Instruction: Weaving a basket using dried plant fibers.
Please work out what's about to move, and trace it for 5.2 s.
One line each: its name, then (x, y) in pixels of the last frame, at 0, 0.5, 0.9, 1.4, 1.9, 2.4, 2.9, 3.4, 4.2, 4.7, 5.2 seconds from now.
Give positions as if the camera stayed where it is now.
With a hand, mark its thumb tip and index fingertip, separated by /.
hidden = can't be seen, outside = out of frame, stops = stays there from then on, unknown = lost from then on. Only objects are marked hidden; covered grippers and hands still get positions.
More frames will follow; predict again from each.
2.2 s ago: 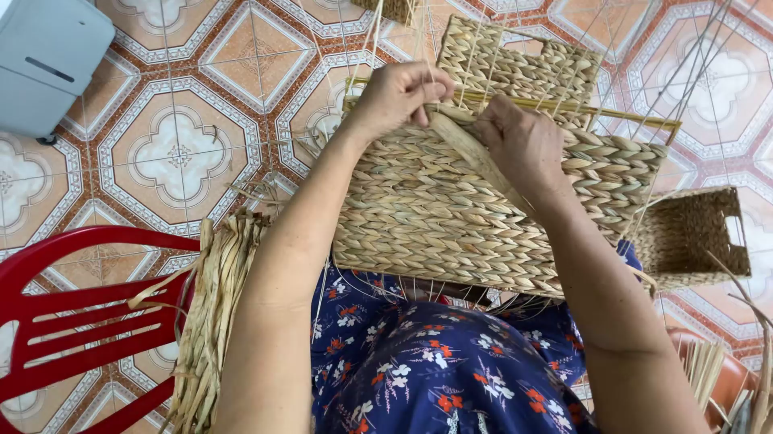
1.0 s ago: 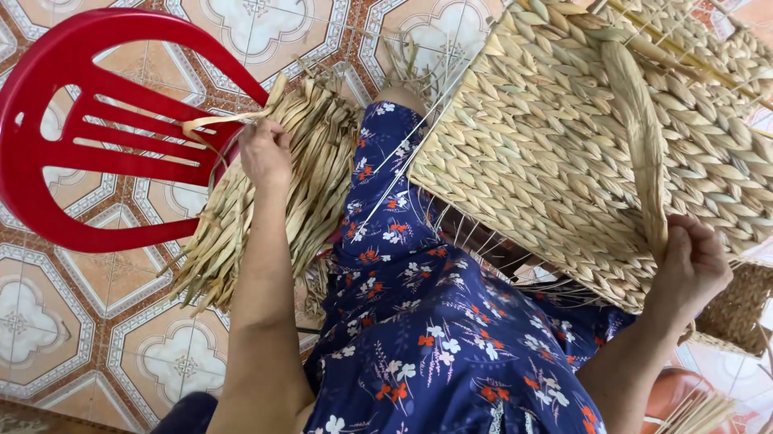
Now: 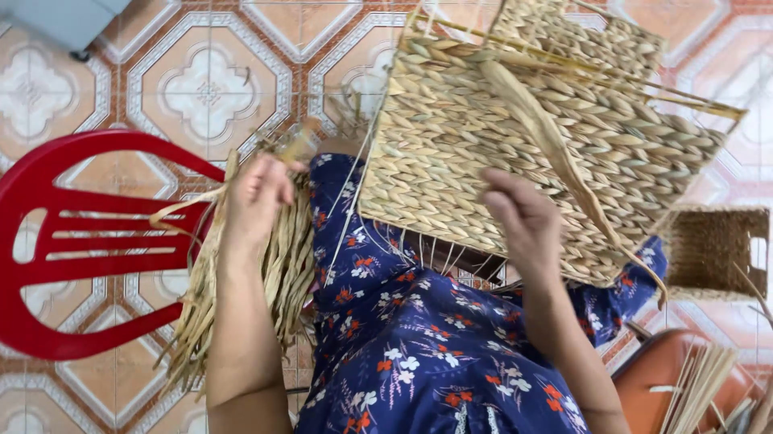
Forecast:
woven basket panel on wire frame: (531, 163) (531, 163) (531, 163) (521, 175) (523, 177) (523, 176) (519, 176) (513, 173) (516, 175) (514, 172) (518, 169)
wide dried fiber strand: (558, 151) (558, 151) (558, 151) (540, 142) (528, 149) (535, 101) (540, 81) (556, 60) (677, 61) (576, 91) (641, 165)
narrow dried fiber strand: (290, 147) (589, 223) (612, 185) (647, 127) (635, 123) (647, 149) (637, 157) (565, 110) (558, 110) (566, 168) (548, 101)
left hand: (284, 166)/(300, 170) (371, 211)/(378, 211) (435, 98)/(439, 89) (506, 54)/(502, 45) (505, 69)/(505, 59) (516, 60)/(519, 54) (524, 67)/(513, 64) (514, 56)/(513, 56) (520, 50)/(521, 50) (530, 62)/(533, 65) (523, 30)/(527, 25)
right hand: (491, 194)/(487, 173) outside/(752, 213) unknown

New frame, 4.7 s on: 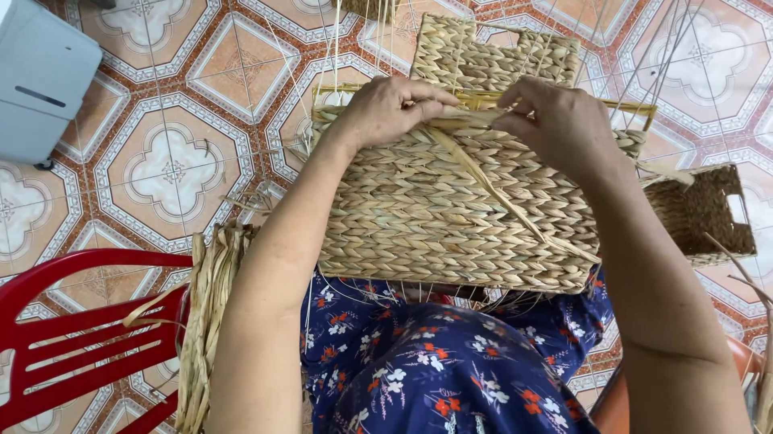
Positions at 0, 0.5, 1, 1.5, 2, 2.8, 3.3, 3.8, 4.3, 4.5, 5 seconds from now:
wide dried fiber strand: (495, 118) (573, 176) (570, 179) (502, 127) (484, 144) (510, 197) (480, 151) (482, 123) (545, 101) (603, 73) (490, 134)
narrow dried fiber strand: (501, 199) (464, 146) (485, 142) (606, 103) (591, 55) (577, 166) (560, 150) (577, 165) (551, 160) (547, 166) (547, 166)
left hand: (438, 111)/(443, 111) (419, 91)/(422, 84) (437, 95)/(441, 95) (445, 104)/(435, 104) (444, 109)/(446, 100) (462, 98)/(461, 99) (460, 100)/(456, 96) (469, 117)/(471, 112) (461, 119)/(456, 116) (463, 131)/(459, 120) (460, 148)/(461, 136)
right hand: (497, 119)/(506, 106) (451, 140)/(479, 119) (450, 119)/(451, 101) (502, 86)/(511, 81) (499, 84)/(489, 80) (474, 115)/(486, 116) (481, 164)/(495, 144) (490, 114)/(493, 114) (567, 109)/(568, 98) (698, 44)/(699, 37) (457, 129)/(465, 106)

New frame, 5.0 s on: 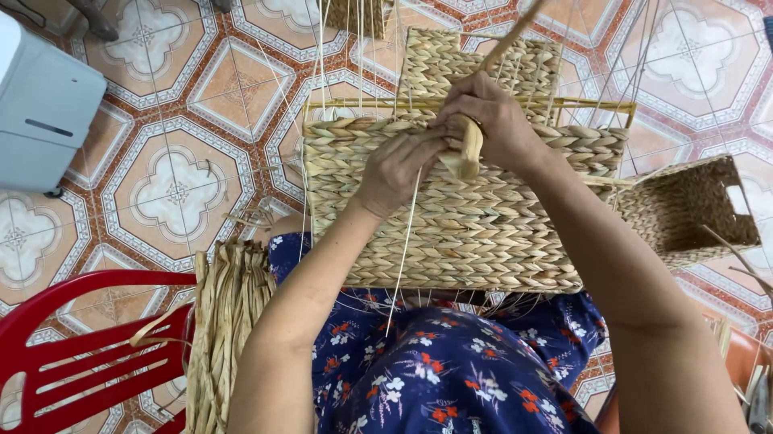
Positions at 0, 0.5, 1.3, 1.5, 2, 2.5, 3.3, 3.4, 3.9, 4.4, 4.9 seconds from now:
wide dried fiber strand: (471, 139) (455, 142) (460, 131) (446, 131) (505, 108) (507, 114) (525, 117) (523, 117) (539, 119) (517, 115) (473, 108)
narrow dried fiber strand: (580, 180) (580, 180) (580, 180) (580, 180) (580, 180) (580, 180) (580, 180) (580, 180) (580, 180) (580, 180) (522, 165)
left hand: (442, 153)/(442, 142) (444, 150)/(442, 142) (452, 160)/(447, 142) (460, 173)/(449, 141) (451, 124)/(437, 124) (445, 118)/(437, 114) (420, 110)/(415, 106) (424, 125)/(426, 117) (476, 121)/(477, 116) (476, 126)/(470, 120) (468, 121)/(456, 112)
right hand: (438, 136)/(443, 113) (457, 125)/(457, 114) (465, 115)/(464, 123) (467, 108)/(470, 118) (541, 106)/(548, 101) (493, 109)/(482, 103) (496, 116)/(498, 123) (504, 109)/(499, 121) (500, 106)/(492, 105) (495, 73)/(501, 86) (533, 168)/(533, 147)

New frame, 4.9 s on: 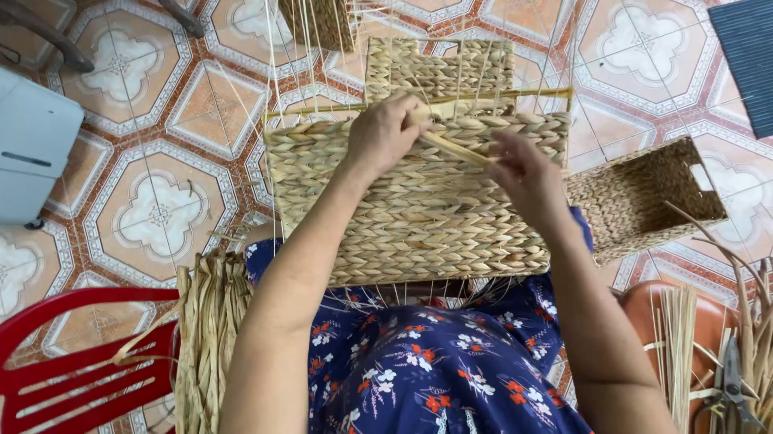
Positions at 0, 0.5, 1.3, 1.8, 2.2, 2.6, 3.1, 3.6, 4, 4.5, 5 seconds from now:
wide dried fiber strand: (435, 108) (356, 83) (556, 168) (550, 190) (503, 158) (497, 70) (554, 117) (503, 138) (491, 139) (482, 150) (506, 175)
narrow dried fiber strand: (477, 158) (470, 215) (471, 209) (473, 213) (480, 156) (454, 144) (494, 197) (497, 199) (543, 171) (567, 90) (509, 127)
left hand: (431, 121)/(419, 114) (351, 99)/(349, 84) (397, 132)/(403, 117) (395, 137)/(413, 124) (418, 140)/(431, 138) (428, 118)/(421, 118) (440, 122)/(439, 128) (439, 116)/(447, 114) (457, 128)/(458, 127) (452, 120)/(453, 113) (464, 127)/(466, 127)
right hand: (494, 162)/(493, 142) (481, 231)/(474, 220) (551, 156)/(546, 151) (546, 190)/(543, 182) (527, 165)/(522, 164) (464, 124)/(465, 117) (488, 119)/(474, 118) (514, 153)/(529, 153) (502, 147)/(511, 146) (483, 111)/(478, 95) (511, 126)/(515, 100)

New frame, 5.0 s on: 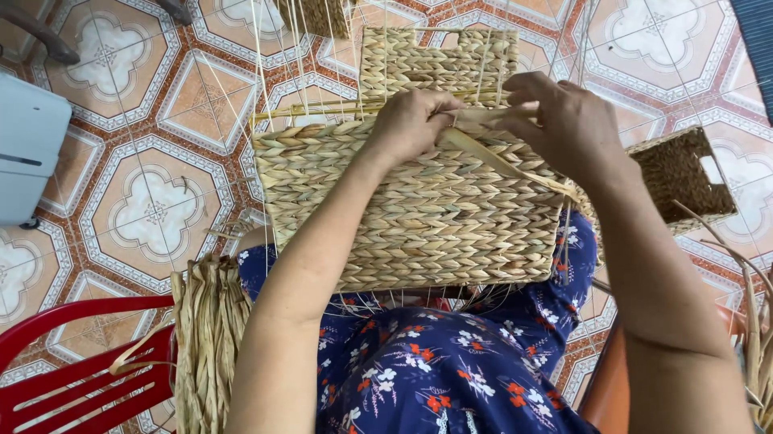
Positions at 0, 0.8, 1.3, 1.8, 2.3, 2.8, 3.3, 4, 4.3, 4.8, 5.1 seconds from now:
wide dried fiber strand: (501, 165) (488, 125) (519, 74) (536, 92) (510, 135) (526, 126) (537, 136) (508, 140) (522, 162) stops
narrow dried fiber strand: (501, 116) (530, 131) (481, 129) (505, 155) (509, 155) (519, 155) (552, 115) (551, 68) (605, 104) (536, 124) (531, 124)
left hand: (456, 117)/(458, 117) (453, 111)/(450, 86) (453, 110)/(451, 107) (465, 109)/(459, 114) (473, 103)/(477, 108) (457, 102)/(460, 97) (475, 115)/(480, 98) (474, 102)/(473, 98) (485, 113)/(482, 114) (480, 98)/(488, 98) (485, 106)/(484, 91)
right hand: (503, 114)/(507, 87) (512, 140)/(513, 136) (484, 88)/(482, 78) (514, 97)/(498, 98) (516, 140)/(522, 128) (543, 136)/(558, 136) (545, 119)/(544, 115) (518, 83)/(507, 84) (549, 103)/(526, 98) (548, 131)/(570, 143) (529, 145)/(548, 128)

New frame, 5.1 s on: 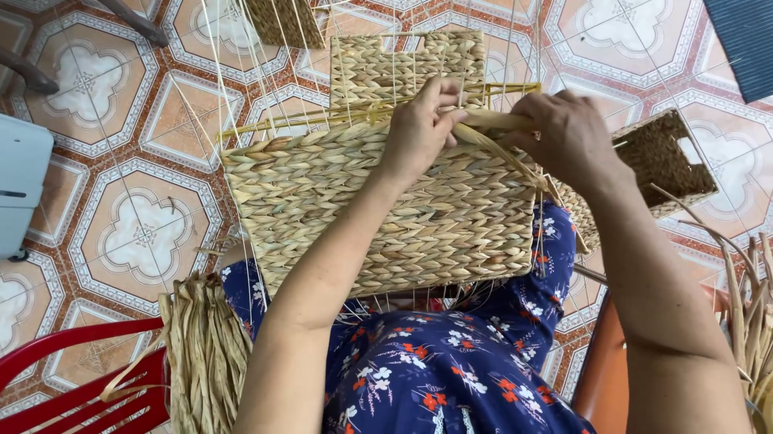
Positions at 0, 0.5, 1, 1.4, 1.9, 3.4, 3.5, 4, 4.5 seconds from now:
wide dried fiber strand: (505, 154) (482, 137) (508, 159) (594, 102) (545, 83) (516, 116) (503, 116) (511, 122) (524, 143)
narrow dried fiber strand: (507, 121) (507, 119) (509, 117) (506, 114) (498, 137) (617, 87) (579, 51) (586, 42) (531, 116)
left hand: (460, 106)/(458, 90) (472, 109)/(469, 112) (461, 93)/(465, 92) (479, 111)/(471, 108) (466, 102)/(467, 93) (496, 112)/(489, 106) (490, 103)/(479, 99) (474, 105)/(477, 91) (489, 114)/(492, 111)
right hand: (507, 142)/(526, 123) (482, 106)/(491, 121) (514, 134)/(529, 125) (519, 84)/(517, 81) (532, 68)/(517, 76) (536, 83)/(541, 85) (520, 87)/(519, 88) (516, 59)/(514, 62) (544, 109)/(543, 85)

